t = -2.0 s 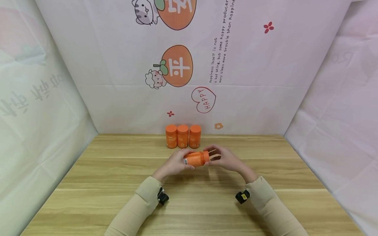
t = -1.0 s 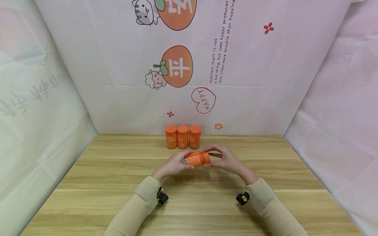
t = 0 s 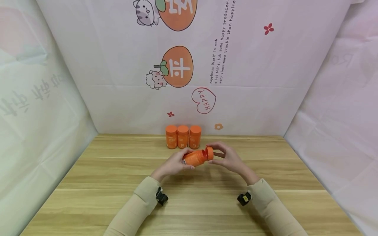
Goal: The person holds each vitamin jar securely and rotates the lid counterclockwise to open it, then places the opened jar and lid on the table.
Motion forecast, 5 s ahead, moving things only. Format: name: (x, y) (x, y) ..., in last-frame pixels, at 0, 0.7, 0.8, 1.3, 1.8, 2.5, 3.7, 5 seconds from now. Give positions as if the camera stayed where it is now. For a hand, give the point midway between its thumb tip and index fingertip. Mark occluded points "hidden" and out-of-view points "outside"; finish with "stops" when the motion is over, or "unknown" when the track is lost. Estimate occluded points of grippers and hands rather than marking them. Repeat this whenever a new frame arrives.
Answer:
orange vitamin jar: (195, 158) (191, 154) (191, 154) (186, 152) (179, 150) (169, 147) (160, 145) (153, 142)
orange jar lid: (210, 153) (211, 150) (211, 150) (212, 149) (215, 149) (219, 149) (222, 147) (228, 146)
left hand: (199, 160) (195, 156) (195, 156) (189, 154) (182, 152) (173, 149) (165, 145) (157, 142)
right hand: (211, 154) (214, 151) (214, 151) (216, 150) (220, 150) (222, 147) (225, 147) (231, 146)

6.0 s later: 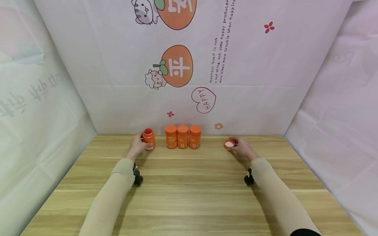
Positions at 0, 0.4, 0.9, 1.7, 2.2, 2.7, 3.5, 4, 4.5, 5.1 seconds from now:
left hand: (152, 139) (152, 138) (151, 138) (150, 139) (148, 142) (147, 145) (154, 147) (160, 147) (164, 146) (169, 145)
right hand: (232, 143) (233, 143) (233, 142) (234, 142) (237, 143) (239, 147) (232, 151) (228, 153) (223, 153) (219, 153)

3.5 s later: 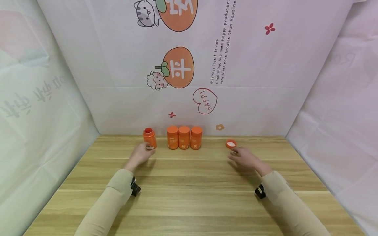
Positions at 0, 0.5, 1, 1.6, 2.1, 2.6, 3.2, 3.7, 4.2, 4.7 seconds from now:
left hand: (156, 147) (161, 148) (166, 146) (171, 145) (172, 144) (172, 143) (176, 140) stops
right hand: (233, 152) (229, 154) (225, 154) (220, 154) (217, 155) (214, 155) (212, 155) stops

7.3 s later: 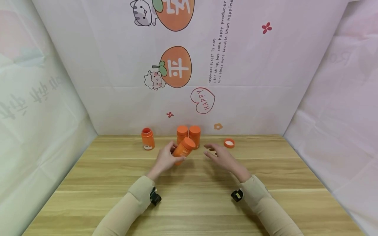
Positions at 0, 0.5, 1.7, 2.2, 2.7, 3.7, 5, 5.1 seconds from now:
orange vitamin jar with lid: (184, 150) (188, 152) (193, 155) (194, 156) stops
left hand: (186, 153) (191, 155) (195, 159) (197, 159) stops

